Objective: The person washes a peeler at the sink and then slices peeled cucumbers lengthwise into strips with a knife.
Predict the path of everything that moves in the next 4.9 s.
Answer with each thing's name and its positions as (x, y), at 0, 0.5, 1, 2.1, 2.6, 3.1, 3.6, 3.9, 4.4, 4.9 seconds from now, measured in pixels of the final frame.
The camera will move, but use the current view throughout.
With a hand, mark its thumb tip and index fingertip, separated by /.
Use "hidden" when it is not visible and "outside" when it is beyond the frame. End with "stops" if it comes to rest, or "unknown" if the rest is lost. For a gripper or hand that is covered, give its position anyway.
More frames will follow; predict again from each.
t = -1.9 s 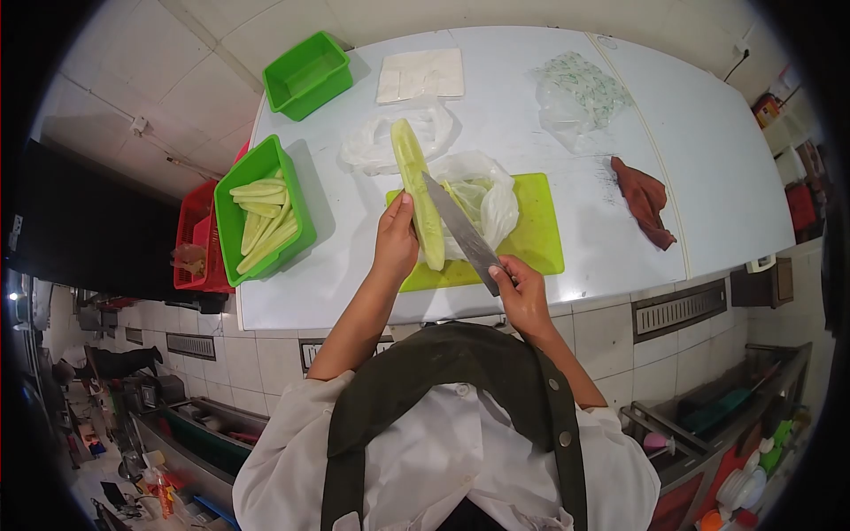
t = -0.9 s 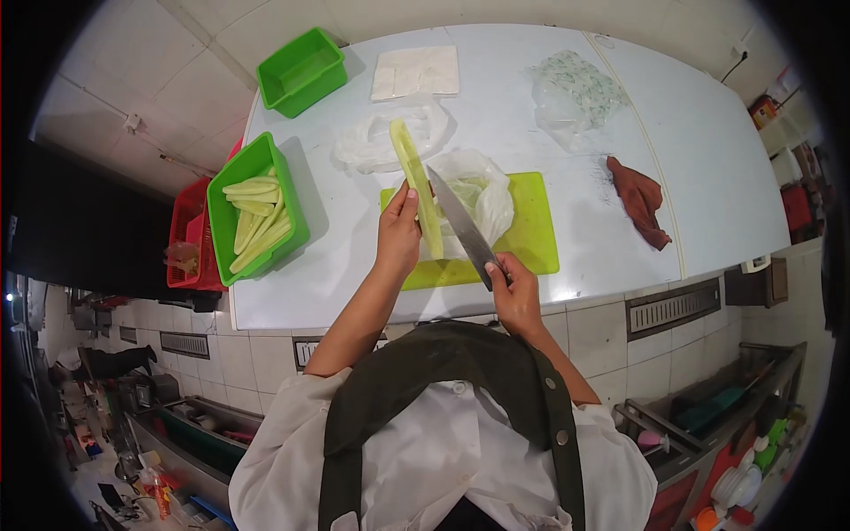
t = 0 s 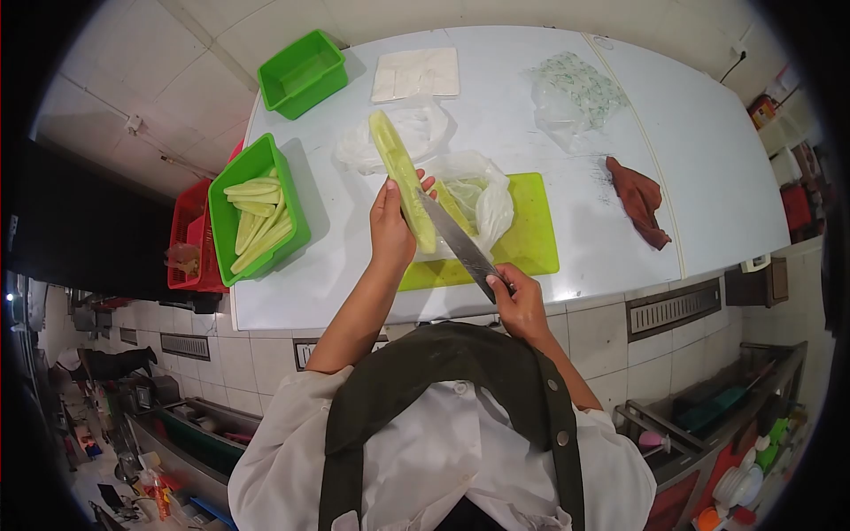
large knife with blue handle: (474, 259) (476, 256) (482, 250) (475, 258) (484, 256) (474, 256) (497, 241) (487, 256) (485, 232) (498, 232)
peeled cucumber half: (404, 181) (405, 177) (406, 173) (405, 167) (414, 169) (414, 180) (409, 186) (398, 186) (423, 194) (433, 200)
right hand: (493, 277)/(494, 277) (495, 277)/(495, 273) (499, 274)/(497, 273) (492, 278)/(489, 279) (497, 273)/(495, 279) (494, 277)/(497, 272) (507, 269)/(506, 269) (505, 279)/(502, 278) (503, 259)/(502, 257) (519, 255)/(520, 245)

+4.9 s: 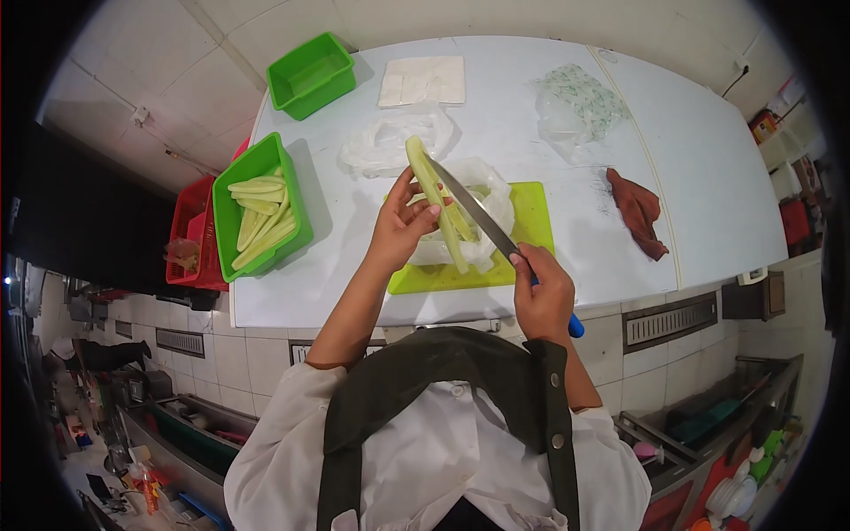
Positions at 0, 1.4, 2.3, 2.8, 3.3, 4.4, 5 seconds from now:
large knife with blue handle: (499, 236) (494, 244) (482, 243) (487, 250) (477, 249) (489, 270) (471, 256)
peeled cucumber half: (437, 203) (425, 201) (421, 220) (420, 217) (427, 221) (397, 249) (425, 221)
left hand: (435, 206)/(418, 166) (425, 203)/(403, 164) (394, 187)/(421, 180) (396, 185)/(426, 180) (406, 187)/(432, 179) (416, 208)/(422, 221) (401, 190)/(421, 174)
right hand: (520, 259)/(521, 249) (514, 269)/(513, 256) (502, 260)/(505, 257) (506, 267)/(508, 265) (493, 264)/(493, 265) (500, 283)/(496, 292) (486, 275)/(486, 277)

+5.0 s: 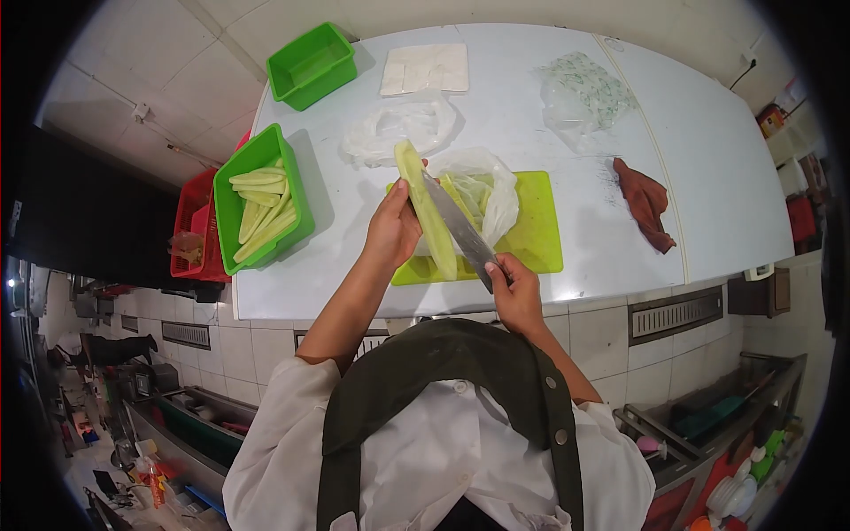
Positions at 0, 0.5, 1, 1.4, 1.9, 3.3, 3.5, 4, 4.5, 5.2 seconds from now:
large knife with blue handle: (474, 247) (467, 247) (465, 255) (464, 257) (471, 253) (548, 222) (543, 203) (553, 205) (554, 210) (559, 221)
peeled cucumber half: (426, 211) (423, 207) (428, 198) (426, 197) (434, 208) (385, 124) (363, 130) stops
white plastic bag: (400, 130) (400, 130) (400, 130) (400, 130) (400, 130) (400, 130) (391, 144) (386, 128) (377, 139) (382, 129)
left hand: (401, 179)/(422, 164) (398, 175)/(416, 158) (406, 170)/(422, 161) (410, 173)/(415, 157) (415, 177)/(422, 168) (387, 139)/(377, 139) (360, 140)/(337, 135) (341, 116)/(337, 103) (327, 115)/(324, 102) (402, 150)/(382, 119)
right hand: (489, 267)/(489, 268) (481, 264)/(478, 265) (477, 265)/(476, 273) (474, 264)/(472, 271) (489, 268)/(493, 270) (555, 247)/(554, 251) (551, 231)/(550, 236) (559, 232)/(557, 237) (559, 236)/(558, 241) (564, 240)/(563, 246)

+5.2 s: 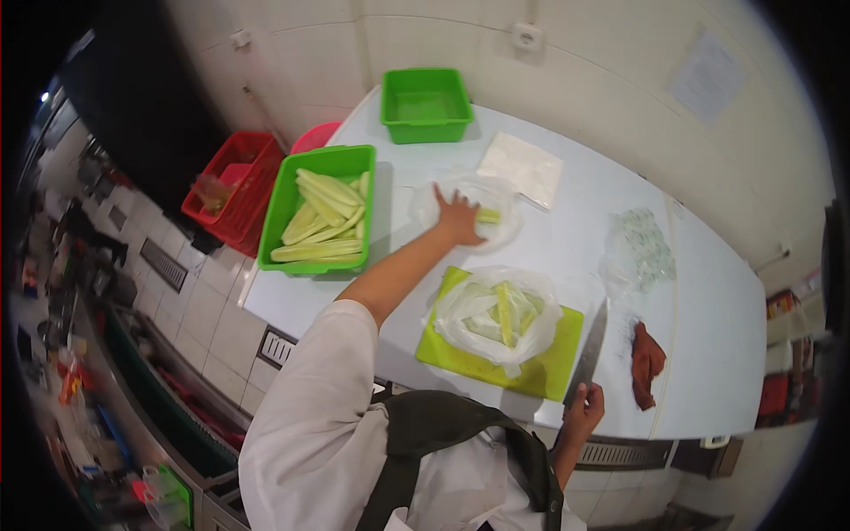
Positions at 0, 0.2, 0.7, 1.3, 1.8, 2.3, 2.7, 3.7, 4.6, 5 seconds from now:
large knife with blue handle: (584, 368) (587, 362) (584, 363) (589, 370) (556, 364) (539, 363) (539, 360) (522, 369) (519, 386) (515, 386)
peeled cucumber half: hidden hidden (311, 186) (321, 176) (472, 316) (473, 331) (472, 330) (480, 307) (456, 345) (464, 325)
left hand: (480, 243)/(474, 204) (452, 227)/(446, 203) (338, 159)/(303, 165) (329, 170)/(322, 173) (474, 261)/(492, 280) (483, 288)/(496, 302) (487, 288)/(498, 303) (488, 262)/(510, 274) (447, 336)/(467, 342) (453, 315)/(472, 324)
right hand: (582, 385)/(578, 388) (583, 381)/(580, 384) (580, 384)/(576, 387) (585, 390)/(580, 393) (558, 385)/(554, 387) (552, 383)/(556, 365) (552, 381)/(555, 364) (535, 387)/(535, 371) (532, 404)/(535, 389) (529, 405)/(530, 389)

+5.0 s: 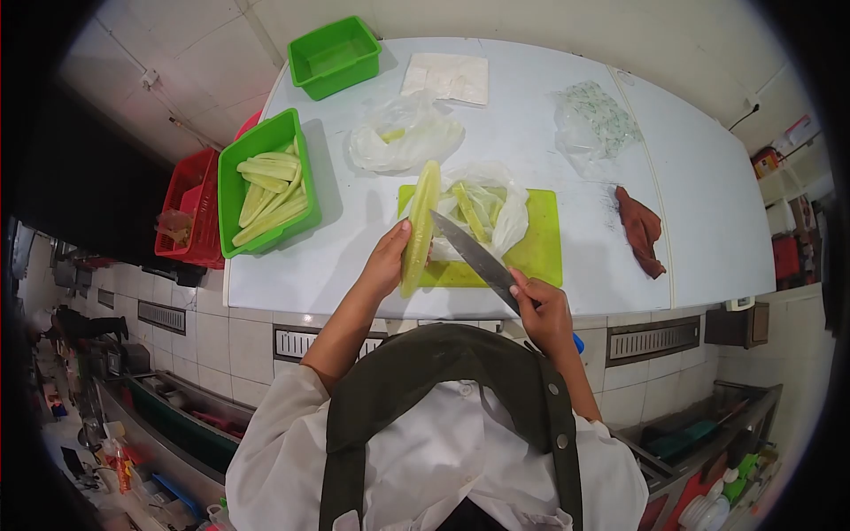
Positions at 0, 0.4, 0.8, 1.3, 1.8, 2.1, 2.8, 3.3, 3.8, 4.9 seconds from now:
large knife with blue handle: (494, 273) (491, 270) (490, 272) (484, 279) (481, 279) (483, 277) (497, 244) (498, 247) (497, 248) (503, 260)
peeled cucumber half: (420, 228) (422, 217) (424, 212) (423, 177) (410, 165) (414, 165) (412, 167) (410, 164) (392, 157) (398, 164)
left hand: (404, 221)/(429, 225) (406, 211)/(431, 210) (411, 203)/(435, 200) (407, 167)/(438, 162) (391, 160)/(415, 142) (396, 162)/(417, 144) (410, 179)/(410, 154) (413, 180)/(405, 152) (392, 170)/(380, 143) (397, 173)/(389, 148)
right hand: (516, 290)/(512, 272) (514, 291)/(510, 272) (513, 290)/(508, 271) (506, 295)/(501, 274) (496, 290)/(494, 271) (496, 292)/(492, 278) (520, 266)/(519, 255) (519, 268)/(517, 256) (516, 271)/(511, 258) (522, 282)/(516, 266)

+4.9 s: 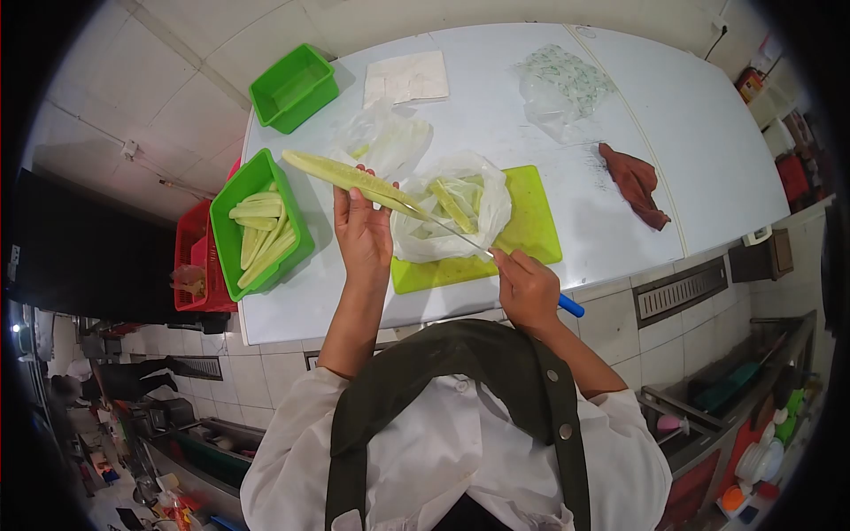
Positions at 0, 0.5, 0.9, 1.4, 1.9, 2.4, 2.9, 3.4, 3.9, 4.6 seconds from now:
large knife with blue handle: (481, 248) (494, 270) (495, 268) (499, 261) (494, 258) (498, 257) (481, 255) (476, 258) (471, 265) (480, 249)
peeled cucumber half: (355, 181) (398, 209) (409, 203) (423, 201) (429, 209) (427, 210) (420, 198) (421, 194) (407, 184) (420, 194)
left hand: (354, 190)/(344, 168) (398, 212)/(389, 196) (412, 205)/(401, 190) (418, 205)/(416, 187) (423, 206)/(427, 194) (413, 201)/(430, 195) (406, 196)/(422, 183) (407, 191)/(422, 177) (392, 186)/(407, 170) (410, 191)/(413, 176)
right hand: (506, 267)/(495, 252) (517, 291)/(508, 274) (513, 287)/(510, 274) (519, 277)/(517, 269) (511, 273)/(508, 263) (514, 273)/(513, 263) (502, 275)/(497, 253) (493, 275)/(490, 255) (487, 281)/(480, 265) (505, 268)/(499, 250)

